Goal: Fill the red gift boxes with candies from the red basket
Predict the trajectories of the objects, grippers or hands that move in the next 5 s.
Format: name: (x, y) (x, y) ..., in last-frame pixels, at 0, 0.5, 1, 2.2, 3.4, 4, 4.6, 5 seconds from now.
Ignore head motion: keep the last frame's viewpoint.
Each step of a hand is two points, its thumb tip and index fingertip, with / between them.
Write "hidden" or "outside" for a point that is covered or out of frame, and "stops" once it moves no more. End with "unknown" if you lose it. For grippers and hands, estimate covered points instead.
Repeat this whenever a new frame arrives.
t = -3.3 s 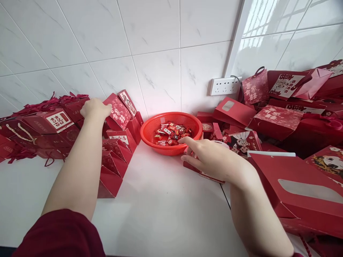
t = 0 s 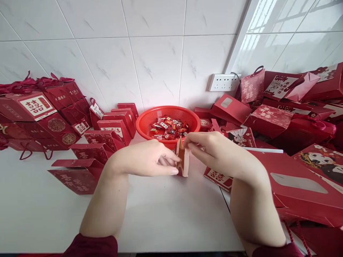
red and white gift box with cartoon couple: (181, 160) (181, 174) (174, 169) (178, 171) (174, 167) (170, 163) (171, 155) (168, 153)
left hand: (177, 172)/(181, 173) (184, 164)/(181, 175) (173, 171)/(165, 179) (178, 155)/(167, 161) (167, 165)/(167, 158) unknown
right hand: (191, 147)/(191, 154) (188, 155)/(186, 160) (179, 151)/(175, 146) (177, 154)/(185, 160) (192, 164)/(188, 162) (191, 163)/(184, 154) (183, 143)/(183, 145) (178, 142)/(181, 145)

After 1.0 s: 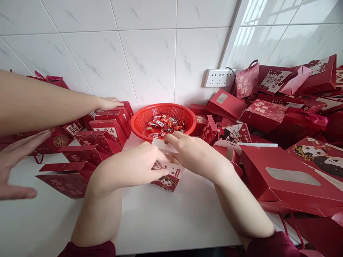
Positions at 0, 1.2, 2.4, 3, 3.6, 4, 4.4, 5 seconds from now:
red and white gift box with cartoon couple: (168, 170) (173, 171) (169, 167) (165, 162) (166, 154) (163, 152) stops
left hand: (167, 172)/(160, 181) (172, 155)/(162, 161) (161, 166)/(162, 158) unknown
right hand: (174, 151)/(170, 146) (172, 154)/(181, 159) (188, 163)/(184, 161) (187, 162)/(179, 153) (178, 142)/(178, 144) (172, 141)/(176, 144) stops

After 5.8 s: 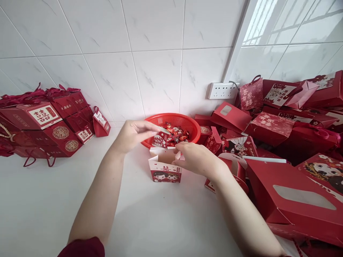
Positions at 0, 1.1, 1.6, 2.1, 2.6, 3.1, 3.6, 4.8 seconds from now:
red and white gift box with cartoon couple: (165, 166) (163, 163) (163, 163) (161, 164) (160, 166) (157, 165) stops
red and gold cranberry candy packet: hidden hidden hidden (159, 131) (162, 140) (165, 133) (172, 133) (177, 144)
right hand: (176, 158)/(178, 159) (176, 169)/(179, 165) (176, 169)/(179, 165) (175, 170)/(178, 165) (175, 169)/(178, 167) (166, 144)/(163, 142) (183, 127)/(183, 141) (184, 133)/(186, 157)

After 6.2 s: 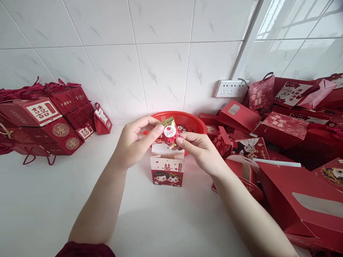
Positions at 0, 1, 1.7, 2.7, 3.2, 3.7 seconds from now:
red and gold cranberry candy packet: (170, 132) (200, 169) (202, 174) (190, 162) (191, 176) (192, 173)
left hand: (165, 128)/(165, 131) (204, 195)/(205, 215) (206, 204)/(204, 223) (174, 165)/(180, 166) (188, 182)/(176, 195) (188, 182)/(182, 199)
right hand: (178, 138)/(176, 148) (190, 141)/(205, 156) (190, 145)/(206, 159) (209, 156)/(209, 164) (198, 162)/(201, 157) (193, 157)/(193, 147)

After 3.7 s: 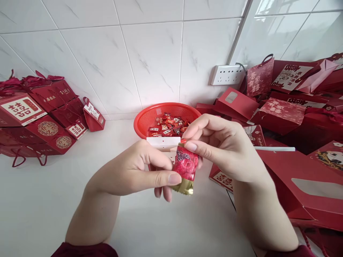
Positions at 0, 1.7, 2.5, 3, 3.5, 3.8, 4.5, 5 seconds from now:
red and white gift box with cartoon couple: (163, 155) (161, 162) (161, 187) (168, 166) (168, 170) (177, 188) (171, 184) (172, 183)
left hand: (181, 177)/(175, 195) (161, 134)/(160, 132) (168, 122)/(165, 129) unknown
right hand: (186, 151)/(184, 139) (168, 156)/(166, 159) (189, 178)/(187, 193) (195, 185)/(194, 197) (196, 183)/(194, 193) (186, 181)/(187, 188) (188, 188)/(177, 180) (187, 184)/(179, 181)

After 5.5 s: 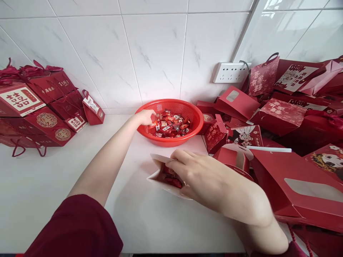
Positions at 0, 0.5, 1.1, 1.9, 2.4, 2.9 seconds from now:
red and white gift box with cartoon couple: (169, 178) (172, 182) (173, 177) (163, 166) (160, 168) (160, 166)
handful of red wrapped candies: (152, 122) (161, 183) hidden hidden hidden hidden
left hand: (153, 127)/(155, 116) (144, 182)/(166, 184) (169, 191)/(169, 166) unknown
right hand: (178, 178)/(170, 172) (175, 185)/(171, 179) (179, 174)/(172, 170) (177, 154)/(177, 157) (172, 155)/(173, 157) (162, 151)/(172, 159)

